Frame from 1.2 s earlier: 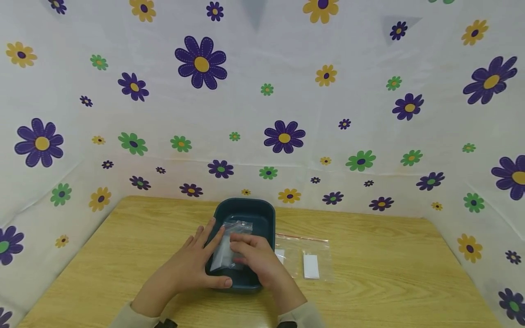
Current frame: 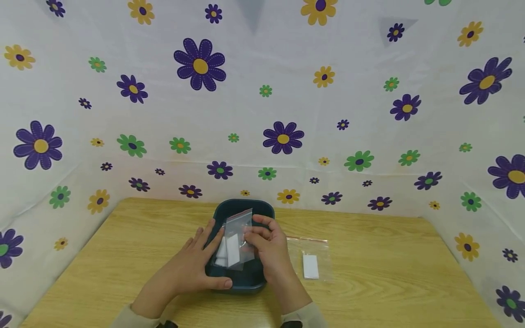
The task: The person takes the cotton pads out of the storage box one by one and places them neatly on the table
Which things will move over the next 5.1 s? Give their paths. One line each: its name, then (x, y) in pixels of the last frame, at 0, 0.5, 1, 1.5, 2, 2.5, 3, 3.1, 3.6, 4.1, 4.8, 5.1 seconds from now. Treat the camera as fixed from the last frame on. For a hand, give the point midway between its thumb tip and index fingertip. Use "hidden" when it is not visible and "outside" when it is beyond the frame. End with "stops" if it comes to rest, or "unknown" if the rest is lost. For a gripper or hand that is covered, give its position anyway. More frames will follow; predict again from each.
clear zip bag with red seal holding a white cotton pad: (238, 239) (252, 234) (288, 236) (310, 231) (324, 229) (333, 233) (337, 240) (339, 241) (346, 247) (346, 253) (346, 258) (346, 260)
right hand: (241, 221) (252, 217) (286, 220) (307, 213) (318, 213) (328, 216) (331, 220) (333, 221) (340, 230) (339, 233) (343, 242) (344, 243)

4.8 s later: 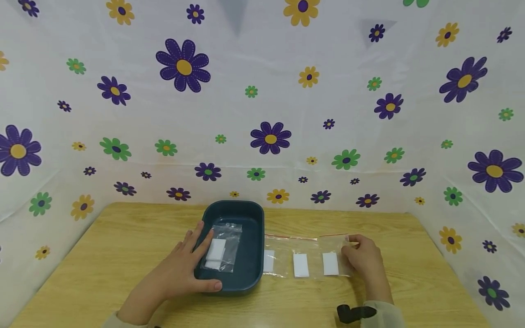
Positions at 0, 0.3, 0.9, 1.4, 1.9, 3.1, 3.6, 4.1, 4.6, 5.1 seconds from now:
right hand: (333, 240) (333, 241) (335, 242) (334, 241) (323, 232) (249, 212) (238, 217) (233, 222) (231, 224) (215, 233)

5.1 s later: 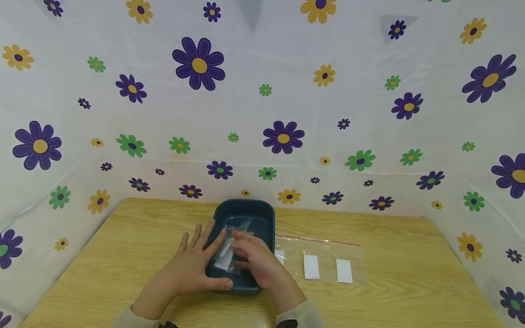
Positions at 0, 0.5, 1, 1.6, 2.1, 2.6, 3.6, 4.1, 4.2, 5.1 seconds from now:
clear zip bag holding a white cotton pad: (231, 245) (235, 236) (267, 237) (311, 243) (330, 239) (341, 240) (360, 243) (366, 246) (367, 246) (375, 252)
right hand: (226, 232) (234, 224) (266, 228) (307, 229) (324, 223) (335, 223) (350, 225) (354, 227) (354, 228) (360, 233)

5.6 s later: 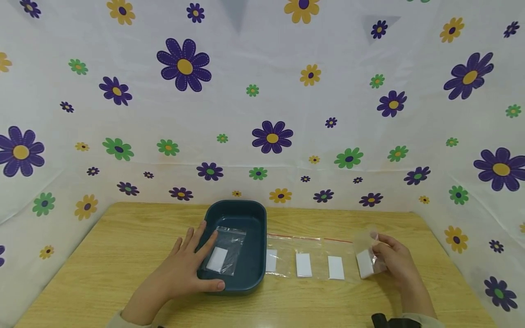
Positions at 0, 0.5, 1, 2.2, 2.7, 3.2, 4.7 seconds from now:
clear zip bag holding a white cotton pad: (368, 253) (372, 257) (374, 260) (372, 264) stops
right hand: (359, 236) (365, 239) (368, 243) (342, 225) (296, 216) (266, 207) (234, 224)

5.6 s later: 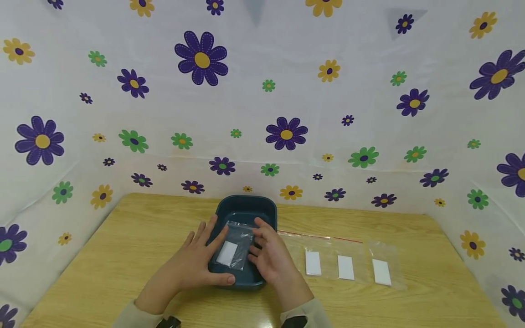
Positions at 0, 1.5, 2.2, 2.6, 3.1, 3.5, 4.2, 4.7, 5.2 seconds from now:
clear zip bag holding a white cotton pad: (235, 245) (233, 240) (233, 236) (243, 232) (283, 242) (314, 241) (335, 245) (358, 250) (377, 248)
right hand: (247, 220) (230, 227) (232, 227) (244, 219) (279, 229) (304, 226) (327, 225) (349, 228) (368, 227)

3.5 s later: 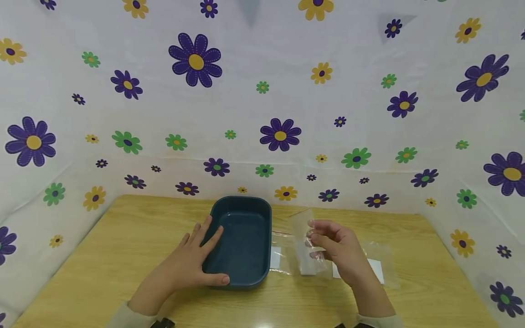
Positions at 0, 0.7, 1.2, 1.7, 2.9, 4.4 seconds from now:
clear zip bag holding a white cotton pad: (308, 241) (328, 245) (351, 249) (370, 247) (396, 252) (416, 264)
right hand: (298, 226) (321, 225) (342, 228) (361, 226) (387, 231) (407, 243)

